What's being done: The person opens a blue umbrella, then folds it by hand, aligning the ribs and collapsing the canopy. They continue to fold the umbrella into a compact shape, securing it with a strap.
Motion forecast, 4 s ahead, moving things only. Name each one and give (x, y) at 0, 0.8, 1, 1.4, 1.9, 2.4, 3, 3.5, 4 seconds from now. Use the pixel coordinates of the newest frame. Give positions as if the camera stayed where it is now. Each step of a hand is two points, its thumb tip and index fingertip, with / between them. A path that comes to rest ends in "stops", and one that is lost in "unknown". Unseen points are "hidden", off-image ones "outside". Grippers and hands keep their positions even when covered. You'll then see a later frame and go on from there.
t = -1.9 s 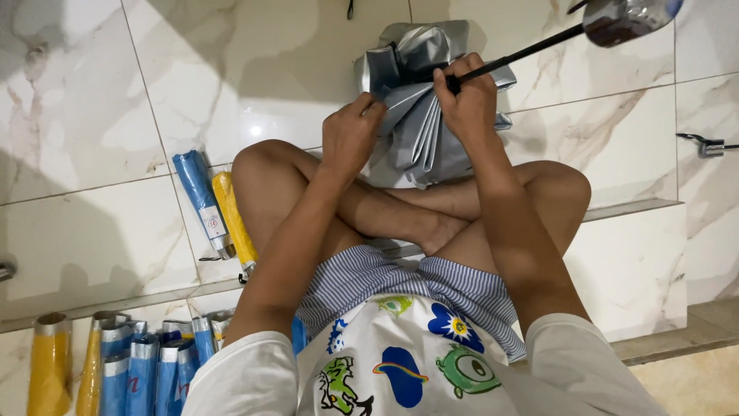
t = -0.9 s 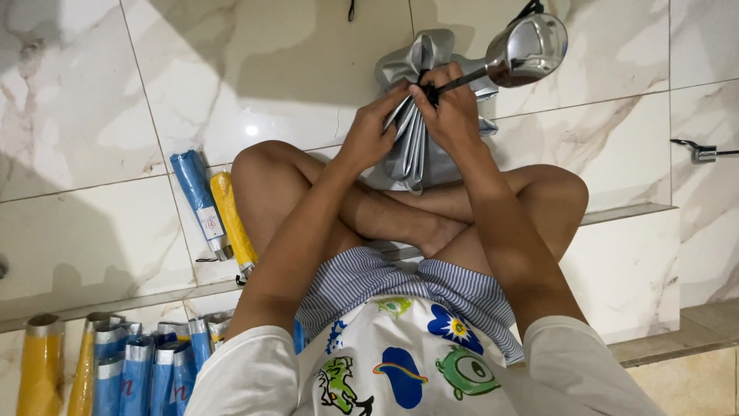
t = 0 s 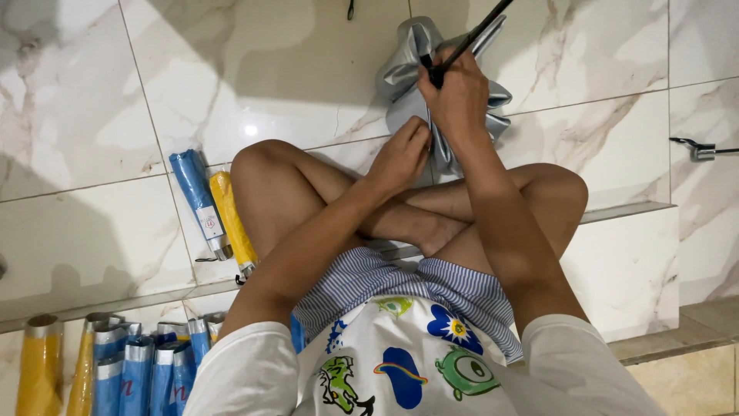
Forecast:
silver and blue folding umbrella: (439, 95) (435, 91) (436, 88) (436, 87) (440, 86) (435, 90) (433, 114) (425, 129) (422, 131)
left hand: (423, 140)/(423, 146) (378, 78)/(393, 74) (353, 83)/(366, 75) (371, 106)/(372, 92) (393, 137)/(385, 143) (429, 169)/(446, 151) (365, 107)/(366, 106) (382, 106)/(399, 81) (360, 100)/(371, 92)
right hand: (424, 69)/(436, 68) (433, 81)/(437, 77) (435, 79)/(441, 74) (437, 74)/(443, 72) (444, 69)/(448, 66) (424, 75)/(431, 81) (421, 120)/(436, 117) (411, 145)/(423, 147) (422, 142)/(433, 137)

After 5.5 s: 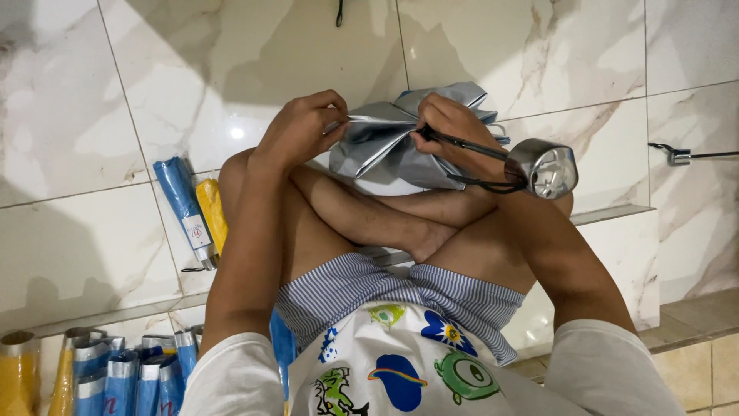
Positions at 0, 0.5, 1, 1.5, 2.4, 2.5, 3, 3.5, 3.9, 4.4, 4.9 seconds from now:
silver and blue folding umbrella: (416, 136) (414, 128) (418, 110) (412, 102) (414, 97) (415, 96) (421, 96) (416, 93) (419, 93) (420, 89) (419, 86)
left hand: (342, 126)/(341, 128) (346, 122)/(339, 122) (407, 166)/(402, 154) (376, 134)/(371, 139) (359, 125)/(357, 123) (368, 129)/(363, 121) (395, 151)/(399, 142) (417, 163)/(421, 142) (394, 149)/(396, 147) (421, 159)/(431, 140) (427, 158)/(429, 140)
right hand: (411, 132)/(424, 127) (412, 116)/(424, 111) (427, 77)/(438, 80) (416, 63)/(425, 72) (430, 63)/(435, 72) (436, 59)/(439, 67) (438, 55)/(444, 56) (439, 46)/(437, 55) (446, 47)/(443, 55) (452, 48)/(449, 55) (453, 48)/(447, 57)

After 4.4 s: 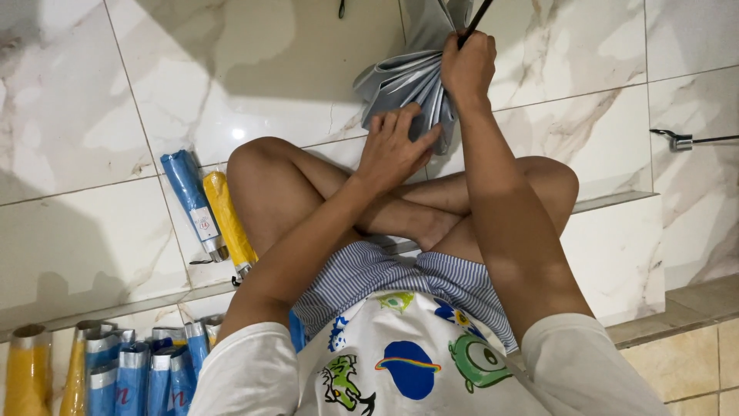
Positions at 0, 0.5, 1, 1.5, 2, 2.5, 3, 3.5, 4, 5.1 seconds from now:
silver and blue folding umbrella: (425, 76) (424, 73) (413, 70) (422, 71) (425, 75) (424, 96) (422, 119) (443, 117) (448, 116) (438, 107)
left hand: (427, 145)/(438, 125) (433, 143)/(436, 124) (426, 120)/(426, 109) (417, 125)/(414, 130) (433, 143)/(432, 147) (443, 155)/(441, 152) (383, 93)/(382, 85) (427, 129)/(419, 130) (447, 144)/(436, 145) (430, 146)/(436, 109)
right hand: (455, 36)/(453, 43) (456, 35)/(450, 45) (441, 33)/(440, 46) (451, 33)/(452, 54) (455, 39)/(455, 53) (433, 71)/(442, 72) (420, 99)/(434, 87) (447, 70)/(458, 68) (450, 80)/(459, 80) (433, 151)/(436, 143)

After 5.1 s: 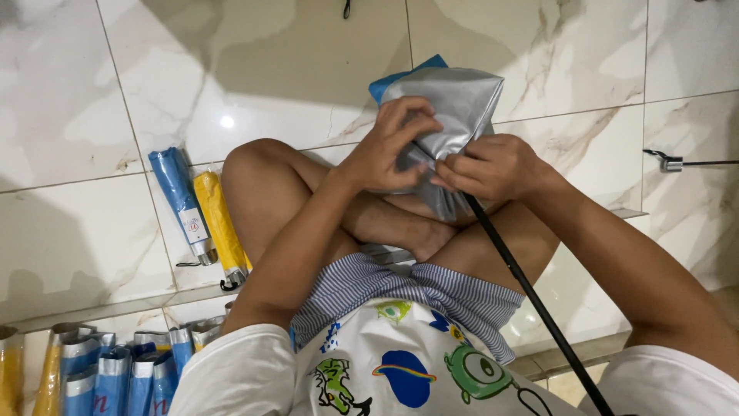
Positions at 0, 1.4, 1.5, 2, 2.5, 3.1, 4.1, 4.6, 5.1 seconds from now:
silver and blue folding umbrella: (443, 127) (411, 187) (412, 187) (420, 186) (419, 189) (411, 185) (454, 133) (399, 94) (387, 88)
left hand: (433, 165)/(440, 128) (386, 91)/(378, 99) (376, 81)/(379, 81) (356, 163)/(351, 154) (340, 177)/(356, 147) (332, 58)/(329, 68) (426, 142)/(422, 121) (366, 78)/(368, 81) (330, 82)/(341, 76)
right hand: (437, 173)/(440, 165) (420, 252)/(432, 242) (418, 251)/(435, 245) (418, 246)/(438, 238) (416, 247)/(439, 238) (432, 214)/(437, 202) (386, 136)/(413, 122) (469, 116)/(474, 119) (403, 160)/(430, 142)

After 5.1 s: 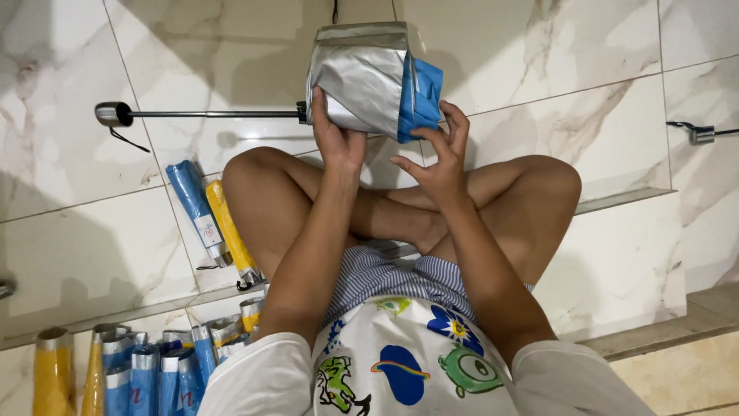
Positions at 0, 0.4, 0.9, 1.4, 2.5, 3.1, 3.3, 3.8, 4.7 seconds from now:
silver and blue folding umbrella: (369, 86) (372, 95) (371, 103) (359, 136) (377, 155) (379, 114) (376, 111) (362, 103) (395, 105)
left hand: (316, 85)/(329, 79) (322, 97)/(336, 87) (314, 99)/(335, 88) (317, 98)/(337, 90) (333, 98)/(339, 92) (334, 93)/(337, 92) (336, 91)/(337, 95) (306, 92)/(320, 84) (352, 103)/(352, 103)
right hand: (390, 154)/(414, 134) (414, 135)/(413, 138) (445, 136)/(449, 122) (411, 143)/(399, 147) (491, 110)/(477, 98) (476, 118)/(467, 115) (454, 137)/(450, 134) (425, 154)/(426, 146) (425, 126)/(441, 121)

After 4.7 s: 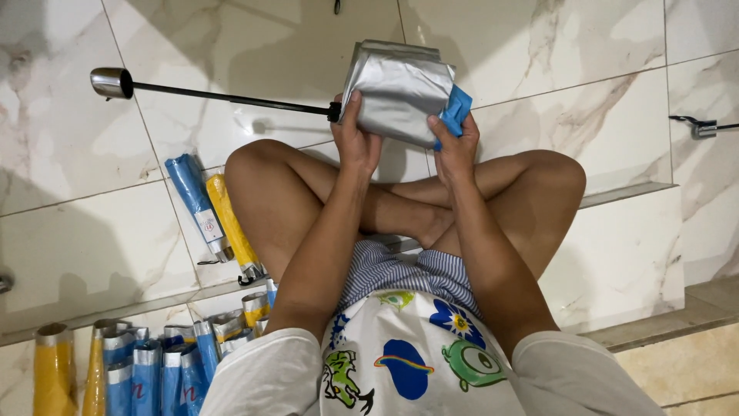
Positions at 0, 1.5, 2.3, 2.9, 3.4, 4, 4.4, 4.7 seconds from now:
silver and blue folding umbrella: (400, 97) (403, 115) (397, 106) (393, 104) (389, 103) (386, 115) (399, 125) (402, 124)
left hand: (356, 94)/(356, 94) (349, 109)/(358, 108) (341, 103)/(351, 94) (336, 99)/(344, 91) (332, 96)/(343, 89) (334, 97)/(349, 90) (341, 96)/(357, 93) (346, 95)/(357, 96)
right hand: (430, 118)/(445, 113) (444, 135)/(458, 114) (447, 127)/(444, 123) (447, 124)/(465, 122) (451, 123)/(461, 116) (453, 144)/(455, 132) (439, 158)/(441, 142) (447, 141)/(442, 133)

